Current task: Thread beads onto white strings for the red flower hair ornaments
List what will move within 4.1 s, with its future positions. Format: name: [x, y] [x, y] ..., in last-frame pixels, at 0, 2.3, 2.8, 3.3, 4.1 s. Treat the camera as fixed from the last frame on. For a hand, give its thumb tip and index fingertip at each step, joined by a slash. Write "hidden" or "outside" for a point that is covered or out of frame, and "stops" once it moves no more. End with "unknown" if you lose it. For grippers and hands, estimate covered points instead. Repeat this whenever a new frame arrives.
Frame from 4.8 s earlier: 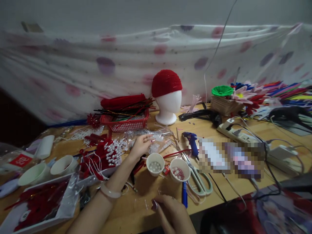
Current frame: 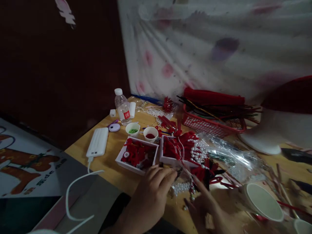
left hand: [166, 182]/[179, 174] [144, 138]/[144, 141] [153, 124]/[154, 126] [208, 110]/[211, 112] [220, 110]/[219, 108]

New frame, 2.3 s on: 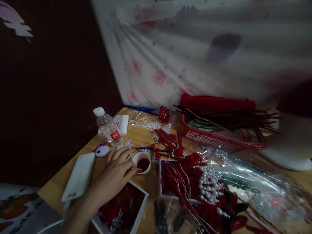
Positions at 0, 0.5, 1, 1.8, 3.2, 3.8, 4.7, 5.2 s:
small clear plastic bag: hidden hidden hidden [243, 124] outside outside outside outside
left hand: [136, 167]/[137, 171] [142, 157]/[144, 159] [215, 127]/[219, 128] [229, 122]/[226, 118] outside unknown

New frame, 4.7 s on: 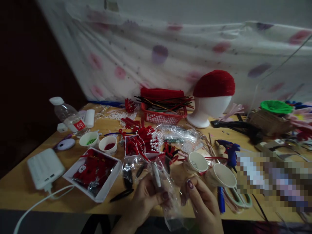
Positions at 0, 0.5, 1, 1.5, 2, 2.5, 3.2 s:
small clear plastic bag: [165, 192] [173, 188] [179, 193] [196, 215] [195, 197] [192, 185] [192, 163]
white thread spool: [156, 175] [159, 177] [158, 171] [177, 185] [203, 204] [196, 196] [163, 139]
left hand: [170, 192]/[164, 179] [169, 192]/[166, 170] [170, 182]/[168, 164] [173, 200]/[190, 202] [197, 171]/[195, 175] [193, 187]/[200, 184] [161, 133]/[160, 130]
right hand: [191, 180]/[187, 194] [185, 181]/[181, 187] [200, 174]/[195, 183] [188, 173]/[195, 190] [216, 201]/[192, 179] [203, 179]/[187, 191] [201, 169]/[187, 176]

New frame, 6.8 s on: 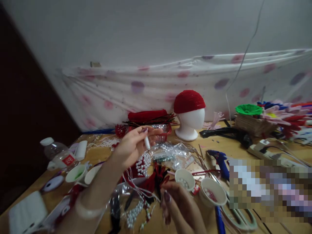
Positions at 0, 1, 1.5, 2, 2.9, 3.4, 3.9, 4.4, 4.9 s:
white thread spool: [146, 140] [143, 218] [145, 218] [146, 221] [149, 209] [146, 217] [139, 224] [140, 231] [144, 226]
left hand: [149, 131]/[152, 130] [137, 212]/[141, 200] [136, 214]/[137, 207] [135, 221]/[137, 213] [133, 228]/[144, 214] [133, 225]/[143, 214] [132, 225]/[138, 219] [133, 231]/[141, 224] [136, 216]/[142, 206]

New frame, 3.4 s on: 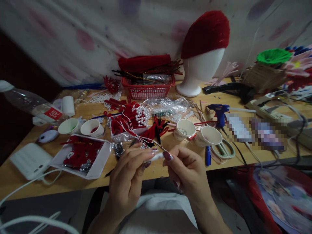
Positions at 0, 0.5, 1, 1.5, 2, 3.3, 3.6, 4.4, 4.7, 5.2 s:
white thread spool: [156, 157] [150, 162] [151, 166] [155, 163] [157, 167] [152, 161] [155, 150] [126, 140] [113, 136] [91, 133]
left hand: [142, 163]/[153, 155] [142, 163]/[148, 158] [144, 167]/[152, 161] [146, 156]/[151, 148] [150, 158]/[158, 150] [145, 151]/[147, 143] [147, 148]/[147, 145] [122, 140]/[121, 138] [109, 137]/[109, 134] [90, 133]/[89, 136]
right hand: [165, 150]/[165, 167] [161, 168]/[162, 161] [161, 171]/[160, 171] [159, 178]/[165, 179] [162, 173]/[162, 174] [170, 157]/[156, 159] [170, 159]/[166, 166] [224, 147]/[228, 147] [257, 148]/[264, 145] outside

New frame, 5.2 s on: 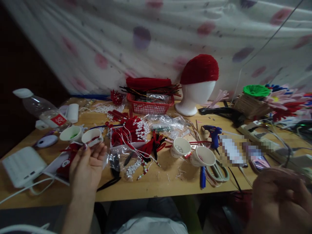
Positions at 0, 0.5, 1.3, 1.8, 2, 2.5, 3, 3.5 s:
white thread spool: [93, 143] [99, 147] [162, 174] [159, 166] [160, 165] [153, 169] [153, 165] [142, 181]
left hand: [92, 143]/[90, 145] [99, 137]/[101, 135] [184, 175]/[173, 177] [177, 162]/[166, 173] [179, 163]/[169, 173] [165, 150]/[168, 153] [161, 153]/[161, 152] [159, 163]/[149, 172]

